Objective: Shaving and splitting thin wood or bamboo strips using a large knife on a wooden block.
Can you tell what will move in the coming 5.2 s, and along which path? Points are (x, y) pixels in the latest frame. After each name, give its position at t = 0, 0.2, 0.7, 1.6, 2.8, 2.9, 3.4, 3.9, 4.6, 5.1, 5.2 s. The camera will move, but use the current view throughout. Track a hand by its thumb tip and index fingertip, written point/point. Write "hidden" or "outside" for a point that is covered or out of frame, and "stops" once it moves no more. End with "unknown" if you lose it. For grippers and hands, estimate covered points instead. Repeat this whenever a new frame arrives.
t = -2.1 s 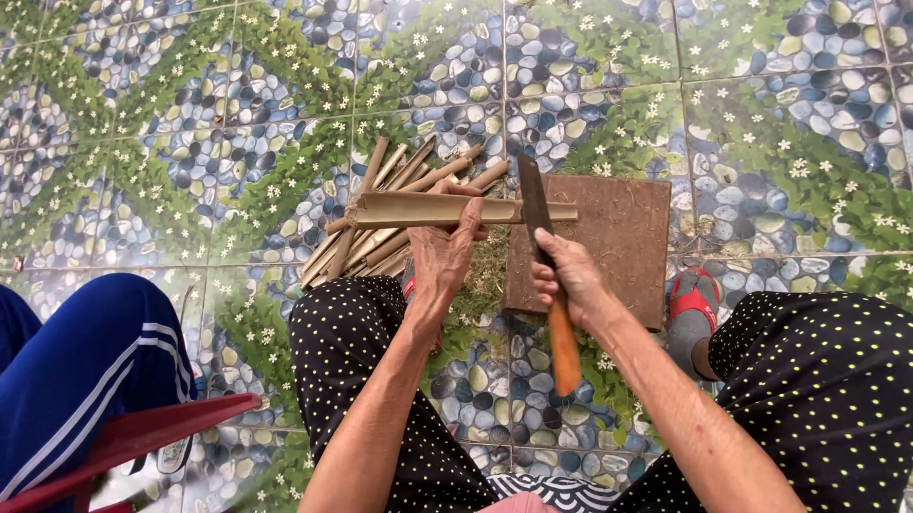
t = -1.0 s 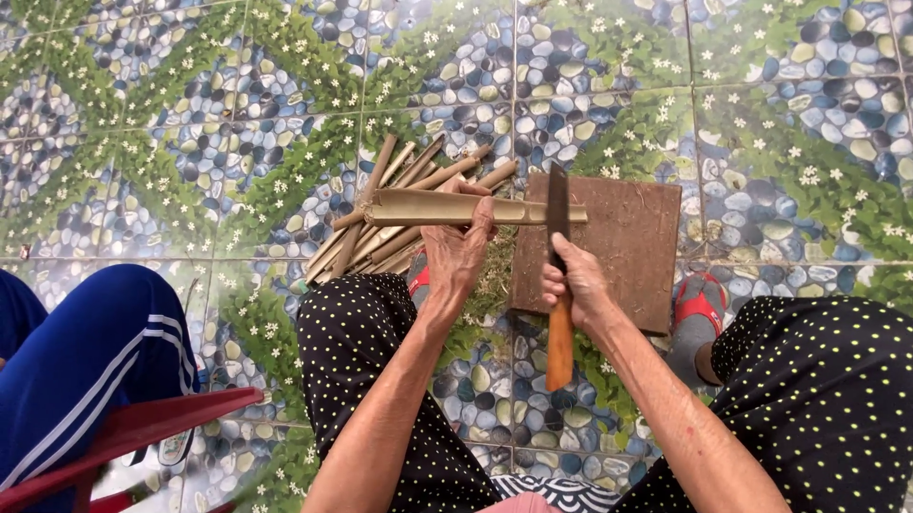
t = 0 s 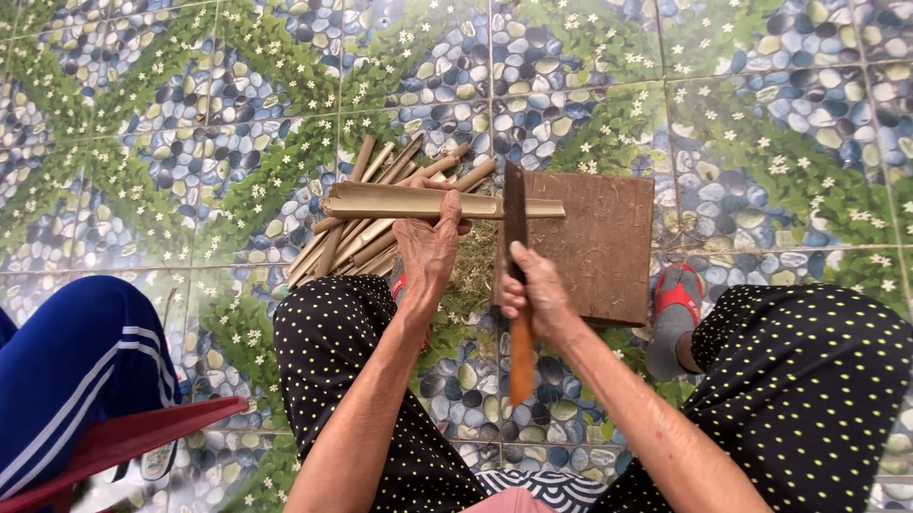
large knife with wooden handle: (518, 276) (524, 278) (566, 268) (568, 278) (529, 279) (532, 277) (532, 278) (543, 275) (568, 267) (574, 232) (577, 228)
split bamboo strip: (441, 205) (441, 205) (449, 207) (444, 213) (444, 213) (445, 215) (445, 214) (447, 213) (445, 215) (457, 226) (463, 231)
left hand: (457, 190)/(455, 187) (458, 186)/(457, 185) (477, 195)/(476, 192) (463, 200)/(465, 195) (461, 203)/(453, 199) (461, 205)/(453, 202) (462, 201)/(457, 197) (465, 203)/(462, 198) (472, 207)/(474, 199) (494, 223)/(495, 213) (501, 231)/(505, 220)
right hand: (513, 241)/(509, 264) (517, 242)/(515, 264) (556, 242)/(555, 244) (565, 245)/(566, 262) (523, 238)/(519, 261) (526, 238)/(524, 259) (523, 239)/(523, 259) (542, 240)/(539, 259) (567, 235)/(559, 251) (548, 229)/(556, 243) (551, 229)/(554, 230)

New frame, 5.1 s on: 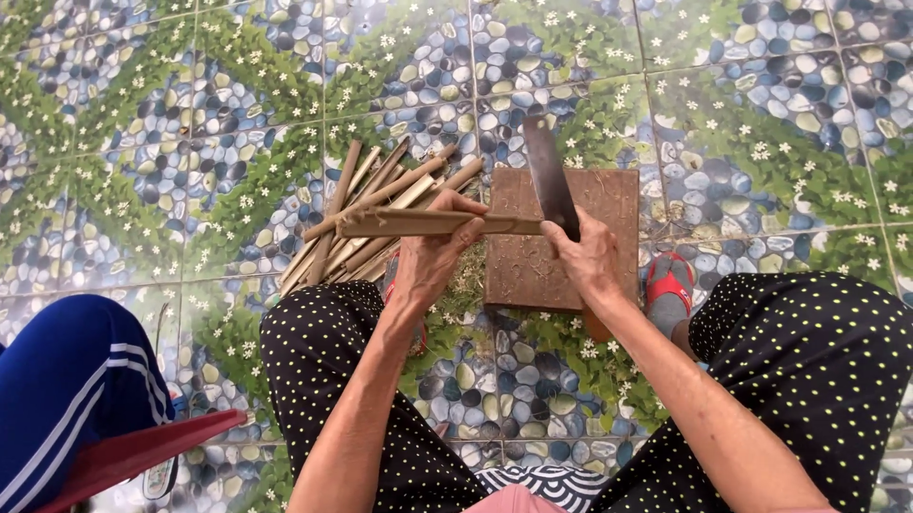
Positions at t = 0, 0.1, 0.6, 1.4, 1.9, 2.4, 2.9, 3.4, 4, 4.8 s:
large knife with wooden handle: (564, 225) (567, 221) (615, 202) (561, 237) (569, 233) (557, 229) (557, 233) (577, 233) (569, 217) (586, 204)
split bamboo strip: (448, 224) (454, 229) (463, 235) (448, 223) (448, 223) (451, 219) (455, 221) (452, 222) (454, 210) (545, 222)
left hand: (484, 219)/(484, 209) (491, 227)/(494, 216) (493, 236)/(497, 224) (482, 218)/(478, 207) (484, 221)/(480, 210) (487, 217)/(485, 206) (491, 219)/(491, 206) (488, 219)/(488, 208) (468, 198)/(463, 207) (515, 217)/(524, 218)
right hand: (538, 224)/(547, 236) (541, 223)/(544, 223) (592, 192)/(598, 200) (560, 245)/(554, 237) (584, 255)/(576, 245) (570, 244)/(557, 225) (564, 241)/(553, 217) (583, 254)/(579, 240) (535, 226)/(534, 233) (549, 201)/(562, 221)

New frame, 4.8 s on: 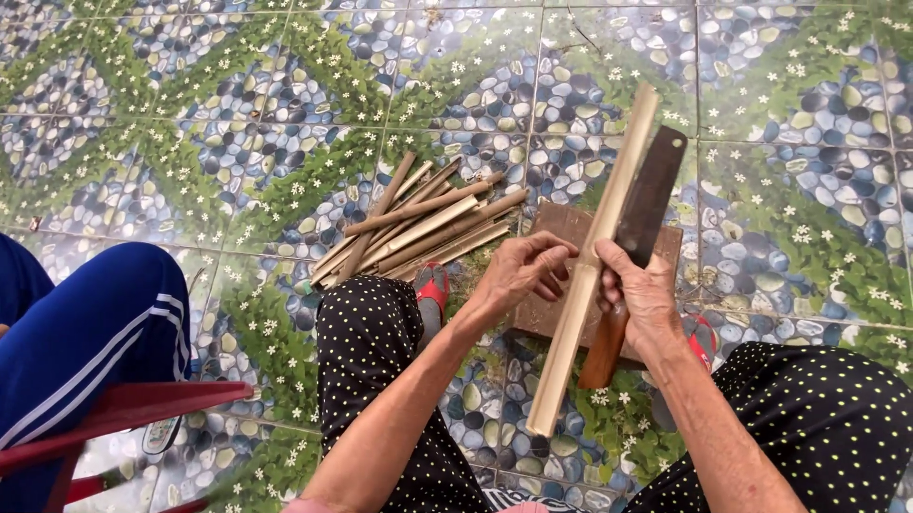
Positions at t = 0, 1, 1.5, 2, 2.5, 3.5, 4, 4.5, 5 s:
large knife with wooden handle: (635, 251) (631, 259) (630, 263) (626, 265) (619, 267) (602, 285) (613, 287) (610, 306) (601, 304)
split bamboo strip: (593, 259) (591, 264) (590, 266) (588, 270) (583, 271) (539, 247) (513, 231) (498, 232) (500, 232)
left hand: (568, 250)/(573, 252) (575, 259)/(573, 266) (572, 265)/(573, 267) (579, 267)/(574, 268) (576, 264)/(572, 260) (564, 243)/(574, 230) (531, 229)/(534, 217) (524, 232)/(521, 219) (526, 231)/(523, 220)
right hand: (599, 241)/(609, 262) (598, 241)/(608, 262) (598, 244)/(608, 265) (594, 245)/(606, 265) (588, 247)/(600, 267) (582, 264)/(576, 264) (610, 267)/(607, 267) (608, 283)/(604, 288) (595, 272)/(594, 280)

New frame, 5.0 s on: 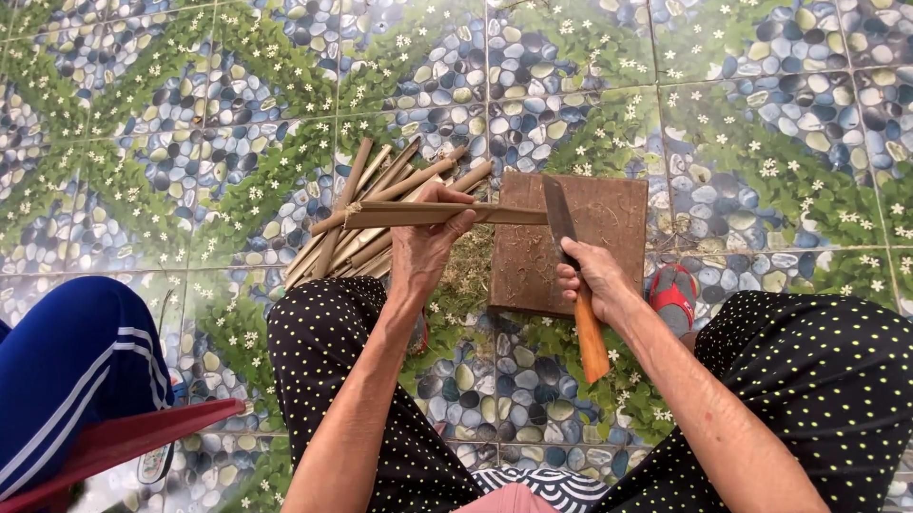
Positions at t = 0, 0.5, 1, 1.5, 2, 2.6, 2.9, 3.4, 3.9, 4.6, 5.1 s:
large knife with wooden handle: (572, 271) (542, 283) (539, 275) (552, 251) (581, 247) (575, 253) (581, 241) (563, 231) (557, 239) (534, 219) (539, 232)
split bamboo strip: (451, 215) (453, 215) (456, 216) (459, 219) (494, 237) (574, 293) (555, 282) (521, 259) (508, 293) (501, 269) (487, 254)
left hand: (478, 210)/(473, 198) (476, 209)/(471, 198) (483, 213)/(476, 201) (486, 213)/(480, 202) (517, 236)/(519, 223) (557, 287)/(579, 274) (547, 255)/(549, 226) (533, 268)/(515, 209) (527, 264)/(509, 217) (515, 250)/(500, 213) (503, 241)/(490, 201)
right hand: (562, 240)/(562, 247) (522, 245)/(527, 260) (525, 238)/(537, 255) (552, 261)/(547, 228) (567, 244)/(561, 246) (549, 230)/(552, 233) (554, 237)/(567, 239) (542, 229)/(541, 246) (541, 236)/(537, 256) (539, 230)/(534, 238) (527, 234)/(528, 213)

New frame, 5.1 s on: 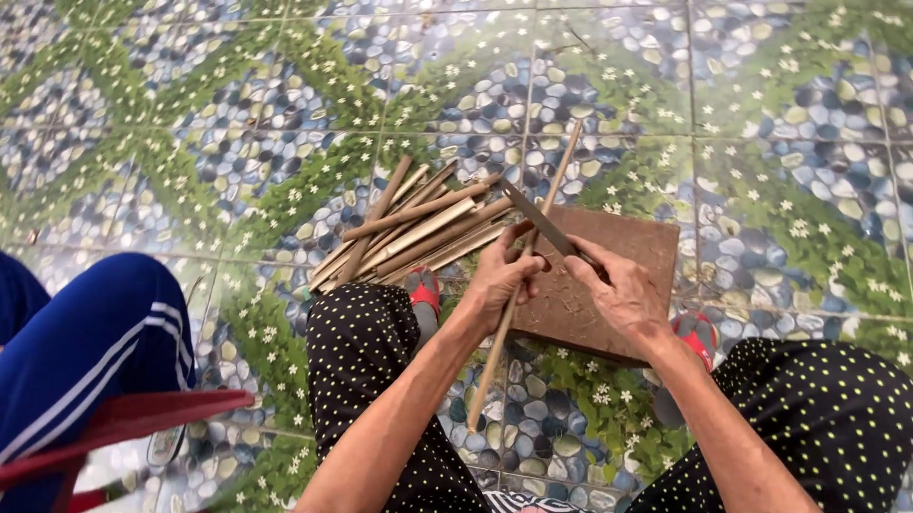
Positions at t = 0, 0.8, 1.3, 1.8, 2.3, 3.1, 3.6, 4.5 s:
large knife with wooden handle: (578, 258) (670, 226) (716, 204) (712, 198) (703, 209) (735, 186) (718, 182) (657, 211)
split bamboo strip: (524, 274) (551, 294) (557, 311) (552, 295) (552, 294) (563, 298) (560, 298) (535, 291)
left hand: (541, 262)/(531, 224) (562, 298)/(574, 248) (571, 318)/(591, 262) (557, 304)/(567, 249) (551, 312)/(571, 256) (551, 321)/(587, 261) (560, 320)/(584, 262) (548, 278)/(565, 239)
right hand: (567, 258)/(567, 238) (636, 212)/(647, 197) (684, 187)/(697, 175) (689, 193)/(688, 181) (681, 189)/(691, 179) (759, 162)/(718, 157) (724, 169)/(715, 155) (636, 209)/(639, 185)

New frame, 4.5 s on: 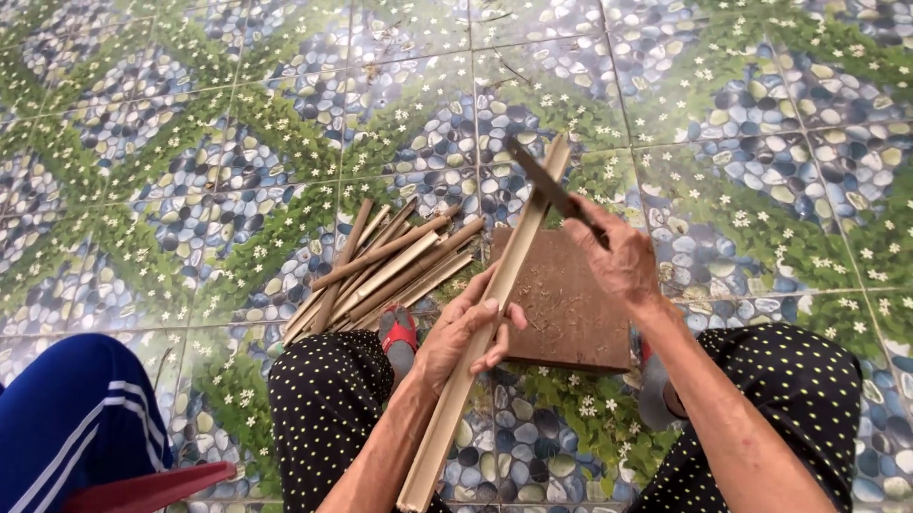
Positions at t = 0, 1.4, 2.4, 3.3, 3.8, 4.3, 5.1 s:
large knife with wooden handle: (591, 225) (638, 196) (574, 244) (610, 221) (609, 228) (614, 216) (552, 282)
split bamboo strip: (488, 316) (512, 323) (488, 306) (505, 335) (504, 330) (504, 337) (481, 301)
left hand: (496, 302)/(509, 263) (518, 318)/(537, 290) (501, 303)/(502, 268) (522, 331)/(526, 293) (517, 326)/(523, 290) (520, 329)/(528, 291) (492, 295)/(493, 261)
right hand: (570, 226)/(572, 204) (644, 174)/(630, 177) (547, 243)/(546, 211) (583, 210)/(586, 192) (586, 217)/(587, 201) (596, 211)/(599, 193) (525, 280)/(523, 247)

